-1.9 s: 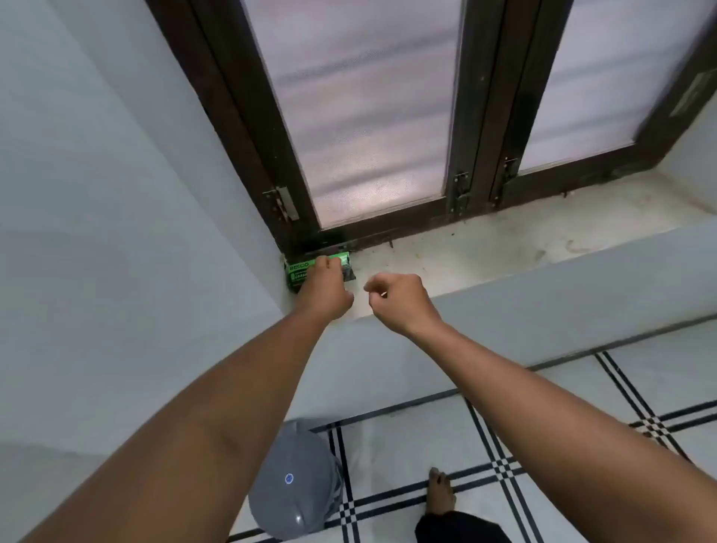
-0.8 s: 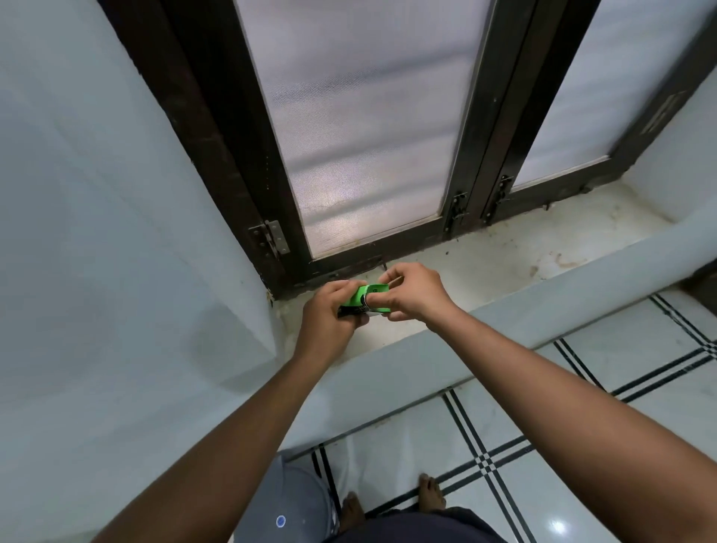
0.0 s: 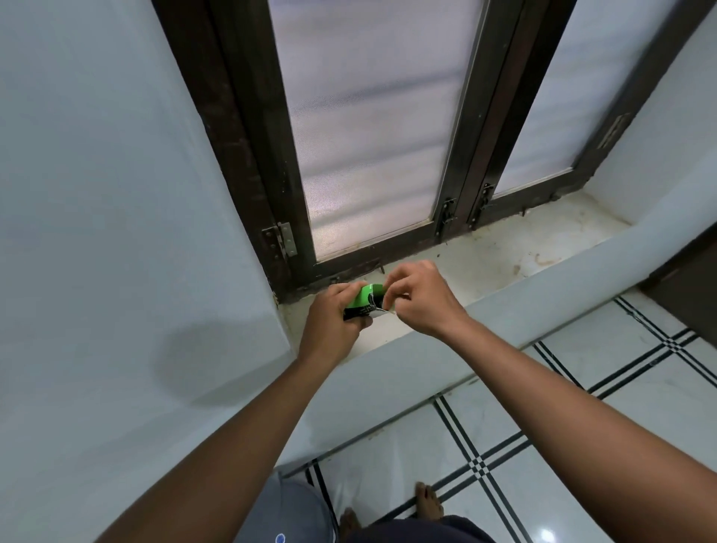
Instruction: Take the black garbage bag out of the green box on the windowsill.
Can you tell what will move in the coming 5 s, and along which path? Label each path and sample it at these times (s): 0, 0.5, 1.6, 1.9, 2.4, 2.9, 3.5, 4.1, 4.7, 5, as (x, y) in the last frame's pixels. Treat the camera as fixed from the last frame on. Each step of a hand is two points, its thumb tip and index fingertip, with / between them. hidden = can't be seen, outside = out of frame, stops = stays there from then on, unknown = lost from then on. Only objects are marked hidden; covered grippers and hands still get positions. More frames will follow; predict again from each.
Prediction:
green and black cardboard box: (362, 301) (362, 309) (392, 339) stops
roll of black garbage bags: hidden hidden (395, 304) (374, 309) (369, 304) (343, 309) (342, 298) (358, 298) (358, 307) (362, 310)
black garbage bag: hidden hidden hidden (407, 297) (413, 307) (402, 294) (402, 314) (410, 298) (411, 302) (415, 308)
left hand: (368, 319)/(361, 282) (375, 309)/(393, 288) (394, 287)/(401, 299) (371, 286)/(382, 298) (387, 305)/(385, 295) (365, 297)/(354, 297) (364, 297)/(359, 295) (367, 291)/(372, 291) (373, 300)/(368, 293) (377, 297)/(376, 296)
right hand: (399, 298)/(384, 305) (411, 301)/(397, 306) (397, 298)/(396, 316) (420, 295)/(425, 289) (379, 287)/(392, 296) (449, 286)/(419, 264) (398, 302)/(417, 298) (428, 296)/(405, 278) (409, 291)/(425, 296) (435, 294)/(397, 291)

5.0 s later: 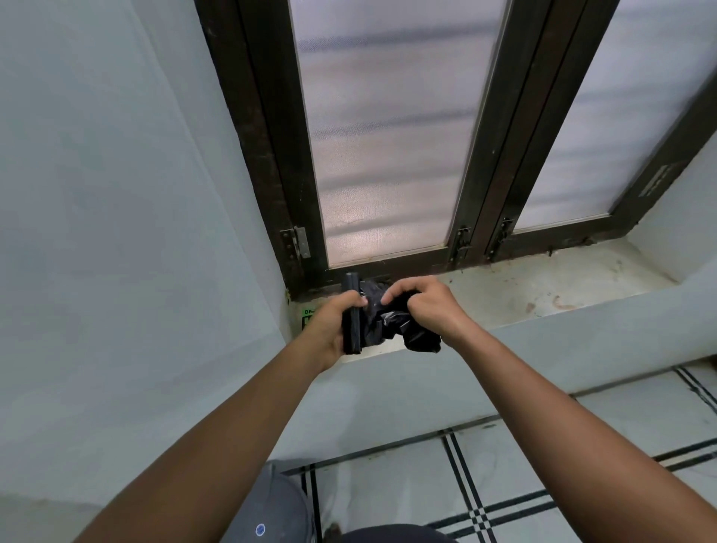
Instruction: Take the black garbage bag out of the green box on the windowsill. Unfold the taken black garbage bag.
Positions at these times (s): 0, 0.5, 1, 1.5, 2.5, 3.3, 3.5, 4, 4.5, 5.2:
green and black cardboard box: (310, 319) (310, 319) (310, 319) (310, 319) (310, 319) (310, 319) (310, 319) (310, 319) (341, 315) (366, 295)
roll of black garbage bags: (352, 313) (363, 310) (366, 318) (360, 311) (351, 306) (367, 310) (371, 311) (399, 307) (415, 303) (410, 278)
black garbage bag: (400, 320) (407, 326) (410, 331) (412, 338) (418, 323) (415, 282) (418, 288) stops
left hand: (367, 304)/(369, 304) (375, 303)/(377, 303) (379, 312)/(385, 303) (373, 299)/(377, 286) (352, 286)/(345, 285) (363, 303)/(352, 293) (368, 304)/(356, 296) (391, 300)/(392, 298) (363, 317)/(371, 306) (354, 272)/(361, 275)
right hand: (421, 310)/(384, 301) (383, 300)/(384, 296) (386, 301)/(390, 300) (380, 301)/(383, 317) (431, 311)/(434, 311) (432, 299)/(426, 283) (428, 313)/(428, 316) (415, 281)/(403, 298) (424, 309)/(420, 300) (419, 290)/(417, 278)

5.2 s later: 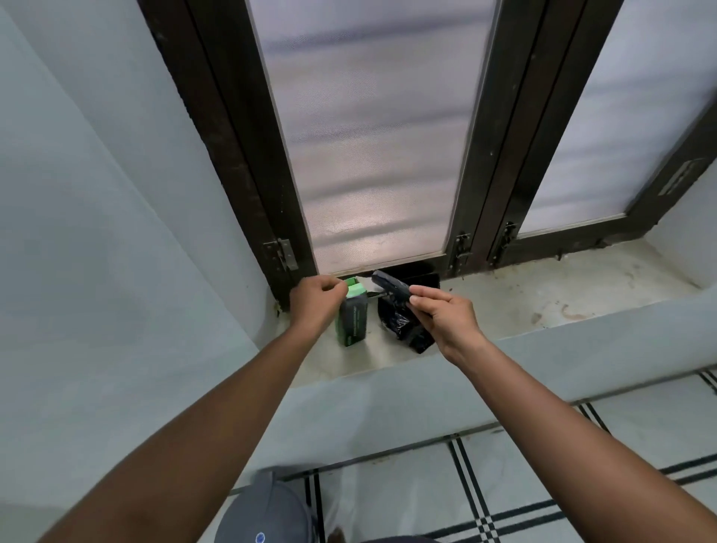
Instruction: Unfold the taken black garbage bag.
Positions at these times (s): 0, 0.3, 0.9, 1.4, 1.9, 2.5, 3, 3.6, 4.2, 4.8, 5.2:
green and black cardboard box: (352, 313) (354, 316) (349, 313) (348, 316) (348, 316) (348, 320) (347, 313) (348, 318) (343, 317) (341, 308) (315, 319)
roll of black garbage bags: (402, 291) (392, 286) (375, 297) (377, 302) (374, 297) (351, 301) hidden hidden hidden hidden hidden
left hand: (343, 286)/(350, 288) (357, 303)/(354, 300) (351, 314)/(350, 317) (347, 301)/(350, 285) (354, 303)/(348, 290) (359, 318)/(346, 286) (358, 316)/(346, 295) (356, 312)/(345, 295) (352, 317)/(334, 294) (343, 328)/(332, 312) (307, 328)/(312, 302)
right hand: (412, 304)/(410, 291) (392, 296)/(392, 286) (359, 305)/(371, 294) (359, 305)/(368, 298) (361, 302)/(368, 298) (361, 298)/(347, 290) (367, 290)/(371, 277) (342, 290)/(341, 292) (342, 298)/(335, 291) (345, 307)/(350, 292) (353, 331)/(355, 303)

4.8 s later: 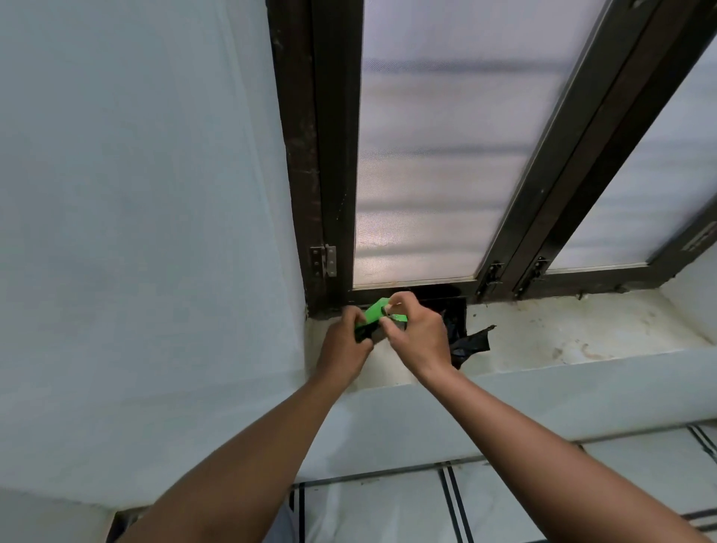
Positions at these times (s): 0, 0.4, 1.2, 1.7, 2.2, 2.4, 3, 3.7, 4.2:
green and black cardboard box: (375, 320) (344, 328) (343, 335) stops
black garbage bag: (455, 329) (455, 329) (433, 353) (454, 386) (460, 419) (506, 539) outside outside outside
left hand: (374, 340)/(366, 323) (336, 336)/(343, 310) (412, 368)/(405, 317) (419, 401)/(400, 391) (401, 378)/(388, 398) (403, 384)/(391, 428) outside outside outside
right hand: (383, 320)/(389, 305) (382, 344)/(383, 317) (425, 364)/(421, 361) (492, 371)/(477, 363) (479, 395)/(490, 365) (394, 457)/(396, 450) outside outside outside

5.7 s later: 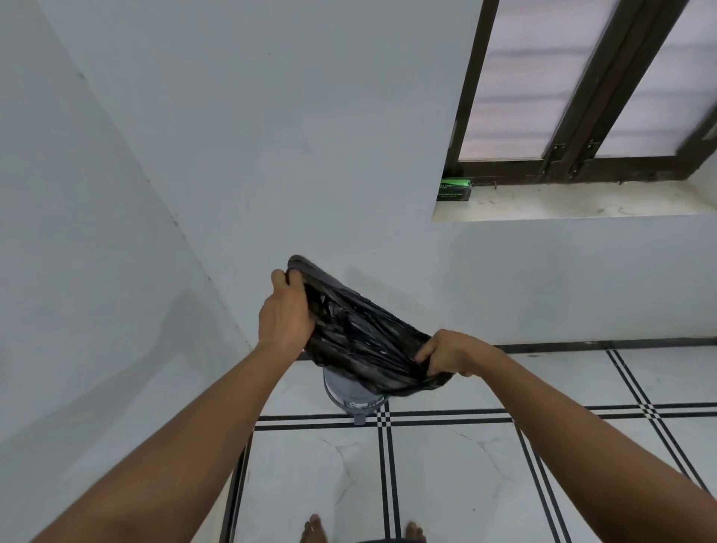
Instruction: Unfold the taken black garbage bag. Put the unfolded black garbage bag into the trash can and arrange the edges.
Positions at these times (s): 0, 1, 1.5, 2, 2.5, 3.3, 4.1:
black garbage bag: (364, 338) (363, 295) (355, 388) (324, 358) (315, 338) (345, 345) (349, 371)
left hand: (301, 312)/(296, 288) (300, 333)/(294, 317) (302, 367)/(294, 349) (275, 340)/(273, 321) (271, 331)/(274, 319) (318, 357)/(315, 339) (341, 363)/(337, 361)
right hand: (433, 373)/(418, 367) (427, 327)/(438, 295) (418, 348)/(427, 350) (390, 350)/(395, 333) (366, 344)/(354, 334) (374, 359)/(383, 342) (357, 369)/(361, 373)

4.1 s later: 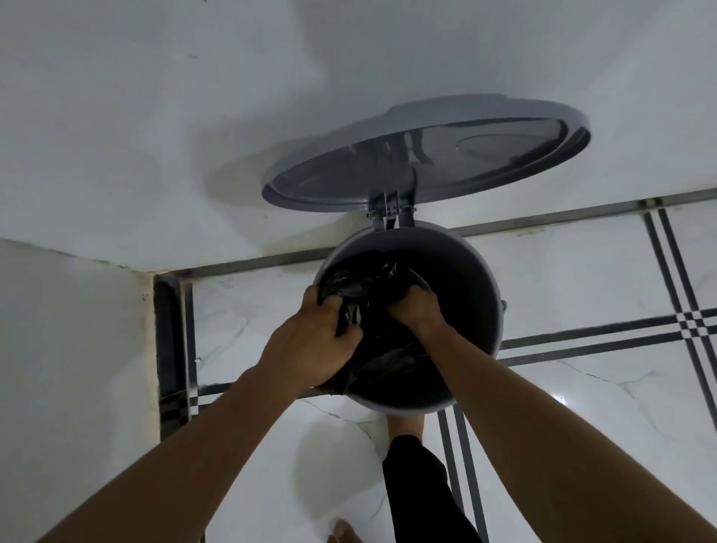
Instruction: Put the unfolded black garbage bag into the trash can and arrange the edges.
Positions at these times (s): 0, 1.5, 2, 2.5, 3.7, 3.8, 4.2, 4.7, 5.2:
black garbage bag: (373, 320) (401, 297) (404, 305) (402, 315) (404, 314) stops
left hand: (354, 319)/(342, 308) (325, 357)/(310, 318) (332, 356)/(318, 339) (337, 394)/(313, 347) (307, 352)/(313, 361) (308, 339)/(316, 363) (293, 336)/(322, 336) (294, 341)/(323, 338) (298, 338)/(324, 334)
right hand: (391, 304)/(397, 306) (504, 323)/(496, 303) (497, 357)/(487, 339) (483, 384)/(480, 375) (503, 322)/(490, 323) (502, 323)/(485, 323) (500, 339)/(487, 330) (381, 369)/(393, 369) (380, 328)/(388, 324)

